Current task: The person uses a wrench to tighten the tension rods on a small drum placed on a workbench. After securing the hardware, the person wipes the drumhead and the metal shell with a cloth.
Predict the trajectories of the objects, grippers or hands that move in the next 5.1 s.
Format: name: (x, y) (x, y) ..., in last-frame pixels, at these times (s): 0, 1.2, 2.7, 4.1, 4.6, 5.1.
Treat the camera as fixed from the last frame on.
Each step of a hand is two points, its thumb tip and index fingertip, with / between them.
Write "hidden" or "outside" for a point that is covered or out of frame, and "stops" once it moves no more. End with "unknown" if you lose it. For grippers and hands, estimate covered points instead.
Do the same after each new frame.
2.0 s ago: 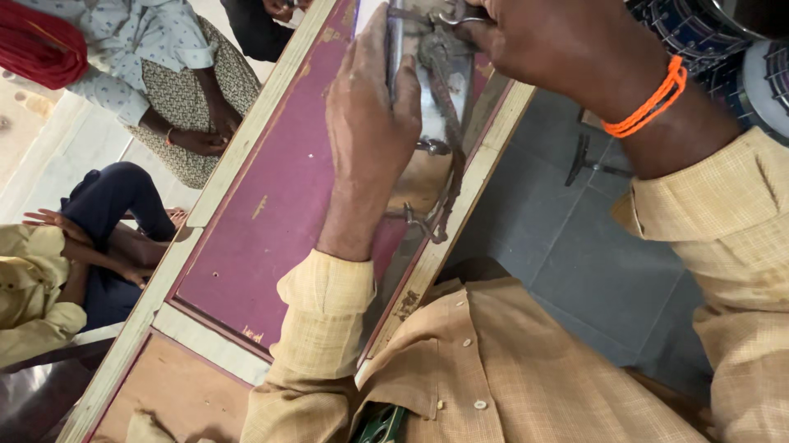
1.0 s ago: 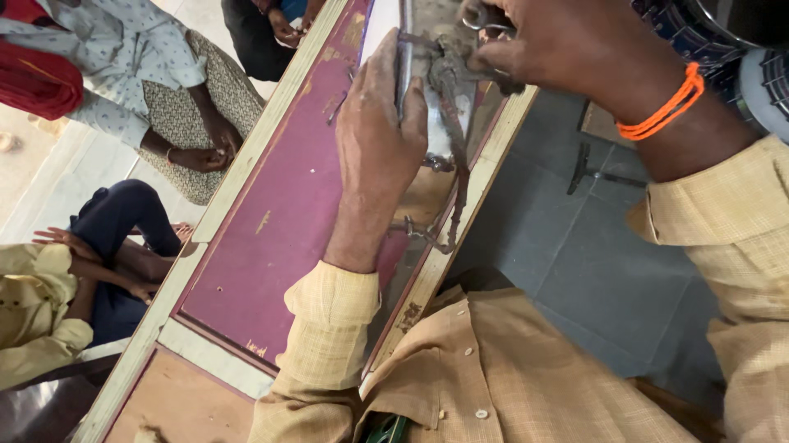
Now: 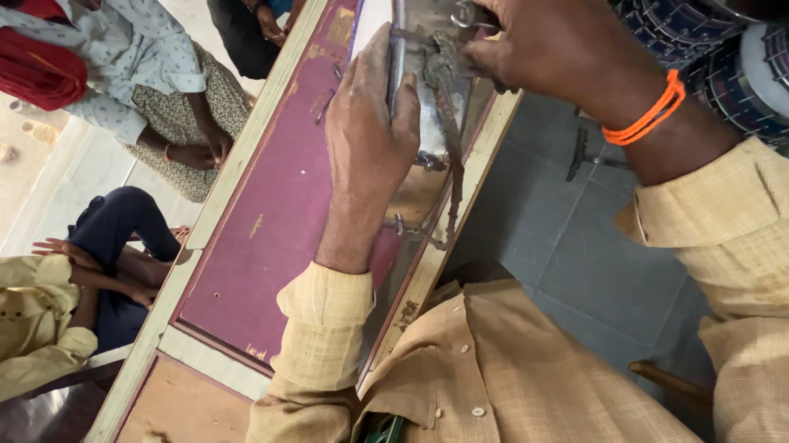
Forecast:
metal drum shell: (432, 138) (440, 141) (444, 136) hidden hidden (481, 110)
white drumhead: (372, 22) (389, 18) (413, 55) hidden hidden (364, 94)
thin purple drum hoop: (397, 47) (411, 46) hidden hidden hidden (330, 160)
small metal wrench: (472, 21) (500, 26) hidden (516, 188) (502, 104) (481, 94)
left hand: (405, 79)/(383, 25) (420, 80)/(399, 23) (422, 71)/(406, 21) unknown
right hand: (464, 58)/(471, 31) (485, 49)/(492, 27) unknown

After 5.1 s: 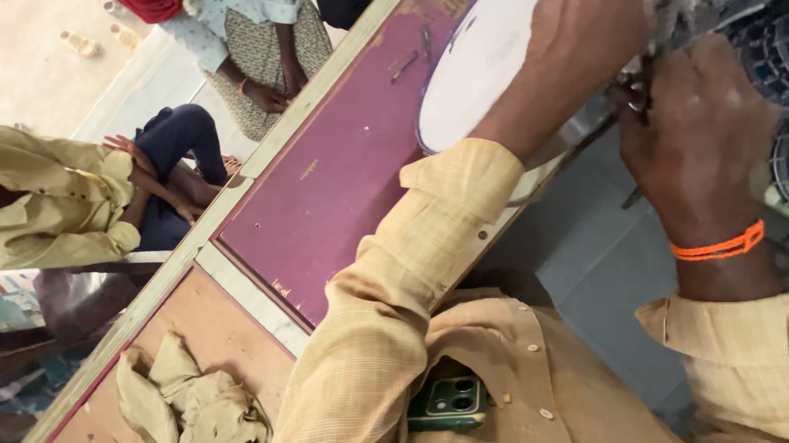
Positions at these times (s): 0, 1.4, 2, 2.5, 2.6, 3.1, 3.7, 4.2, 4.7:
metal drum shell: (592, 117) (598, 114) (599, 113) (481, 193) (490, 192) (529, 168) (536, 136) stops
white drumhead: (478, 68) (497, 49) (498, 41) (578, 111) (575, 119) (605, 80) (617, 76) stops
thin purple drum hoop: (419, 123) (423, 113) (416, 102) (455, 139) (459, 137) (482, 103) (515, 88) (516, 79) (519, 73)
small metal wrench: (634, 94) (653, 93) (657, 78) (695, 232) (674, 246) (694, 177) (694, 166) (699, 165) (693, 174)
left hand: outside/(627, 5) (660, 8)/outside outside (703, 163)/(722, 116) (701, 187)/(726, 139) (674, 157)/(701, 111) (666, 143)/(698, 112) (670, 142)/(719, 104) (680, 138)/(724, 110)
right hand: (634, 102)/(658, 96) (626, 97)/(658, 91) (616, 89)/(653, 78) (658, 212)/(675, 221) (641, 226)/(654, 236) (659, 169)/(672, 180) (661, 158)/(688, 164) (660, 162)/(686, 160) (664, 162)/(680, 160)

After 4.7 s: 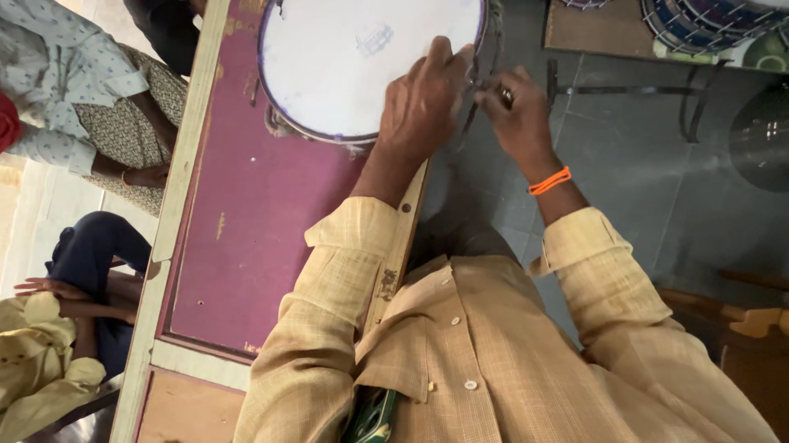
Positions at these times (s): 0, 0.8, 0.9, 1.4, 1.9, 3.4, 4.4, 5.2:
metal drum shell: (323, 139) (321, 138) (319, 140) (318, 141) (317, 141) (318, 142) (470, 105) (463, 98)
white drumhead: (364, 52) (366, 55) (368, 55) (365, 53) (368, 52) (376, 57) (393, 22) (382, 6)
thin purple drum hoop: (271, 101) (270, 98) (270, 99) (268, 99) (269, 97) (274, 102) (309, 101) (311, 102)
small metal wrench: (504, 95) (502, 87) (502, 85) (505, 92) (502, 87) (503, 107) (355, 150) (355, 150)
left hand: (453, 82)/(468, 44) (459, 80)/(466, 42) (458, 79)/(466, 41) (456, 79)/(464, 42) (456, 81)/(466, 43) (459, 98)/(464, 61) (437, 124)/(447, 112) (436, 134)/(447, 115)
right hand: (476, 96)/(488, 87) (470, 93)/(485, 90) (470, 94)/(492, 89) (473, 95)/(488, 86) (471, 99)/(491, 88) (471, 118)/(492, 112) (509, 133)/(508, 112) (504, 51)/(514, 46)

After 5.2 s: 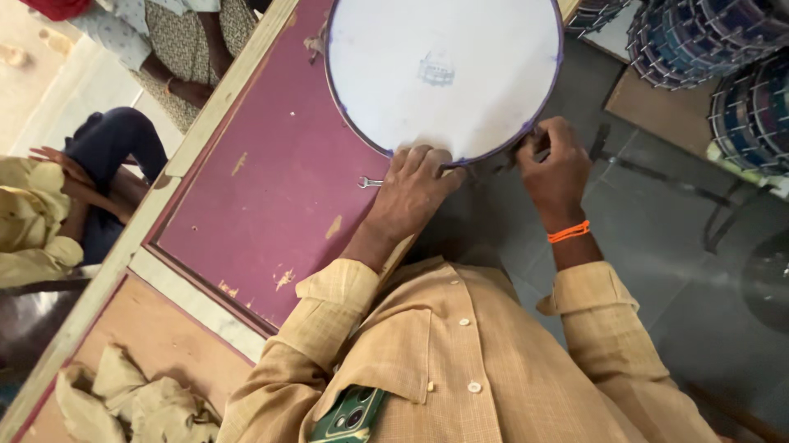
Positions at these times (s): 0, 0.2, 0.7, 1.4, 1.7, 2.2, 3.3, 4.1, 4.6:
metal drum shell: (481, 162) (483, 158) (474, 160) (459, 143) (327, 150) stops
white drumhead: (441, 68) (447, 61) (434, 69) (434, 69) (434, 69) (399, 59) outside (681, 6) outside
thin purple drum hoop: (345, 117) (349, 109) (363, 143) (363, 143) (363, 143) (347, 150) (587, 57) (640, 88) outside
left hand: (447, 186)/(462, 173) (446, 180)/(459, 167) (429, 184)/(420, 182) (471, 169)/(465, 155) (433, 177)/(434, 167) (325, 135)/(315, 124) outside outside outside
right hand: (529, 135)/(539, 135) (517, 145)/(538, 145) (533, 138)/(539, 131) (486, 146)/(485, 129) (504, 119)/(500, 115) (495, 8)/outside outside outside outside

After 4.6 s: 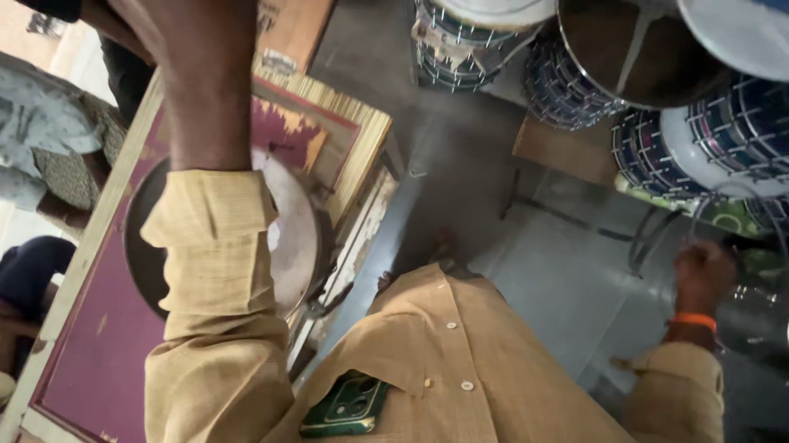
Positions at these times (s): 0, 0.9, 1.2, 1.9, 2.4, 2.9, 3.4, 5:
white drumhead: (363, 98) (266, 64) stops
thin purple drum hoop: (727, 191) (479, 63) (435, 52) (314, 102) (314, 102) hidden hidden (342, 113)
beige cloth: outside outside outside outside outside outside outside (462, 99)
left hand: outside (201, 149)/(179, 110) (109, 298)/(70, 280) (168, 377)/(145, 372) outside outside outside (63, 36)/(58, 33)
right hand: (686, 238)/(685, 238) (553, 71)/(554, 77) outside (366, 72)/(354, 41) (422, 190)/(422, 161) (465, 186)/(470, 160) (490, 175)/(495, 151) (440, 117)/(440, 73)

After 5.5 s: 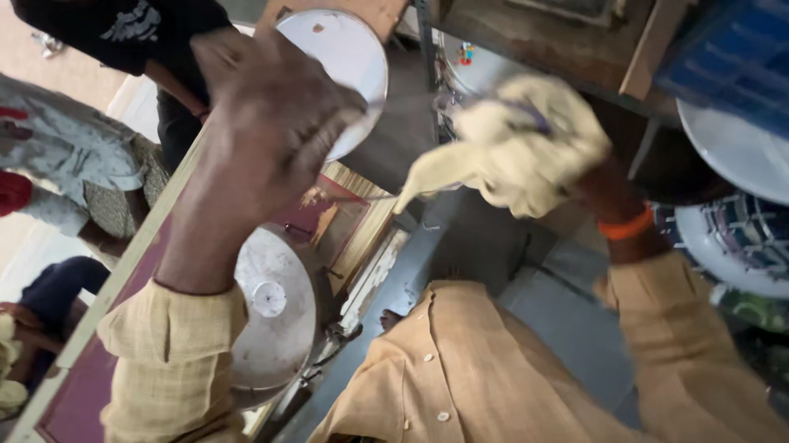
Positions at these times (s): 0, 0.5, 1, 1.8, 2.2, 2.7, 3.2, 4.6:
metal drum shell: (277, 314) (277, 314) (277, 314) (277, 314) (277, 314) (277, 314) (277, 314) (264, 272)
thin purple drum hoop: (413, 111) (430, 182) (476, 172) (382, 55) (345, 127) (359, 128) hidden hidden
beige cloth: (518, 145) (499, 166) (534, 163) (433, 169) (534, 158) (512, 166) (375, 159) (373, 156)
left hand: (363, 123)/(354, 119) (436, 167)/(418, 167) (472, 186)/(455, 168) (337, 46)/(368, 80) (184, 93)/(214, 102) (258, 131)/(259, 132) unknown
right hand: (531, 131)/(528, 98) (510, 165)/(510, 127) (543, 191)/(539, 166) (462, 154)/(470, 129) (544, 152)/(543, 134) (513, 177)/(516, 139) (386, 165)/(375, 127) (382, 211)/(376, 185)

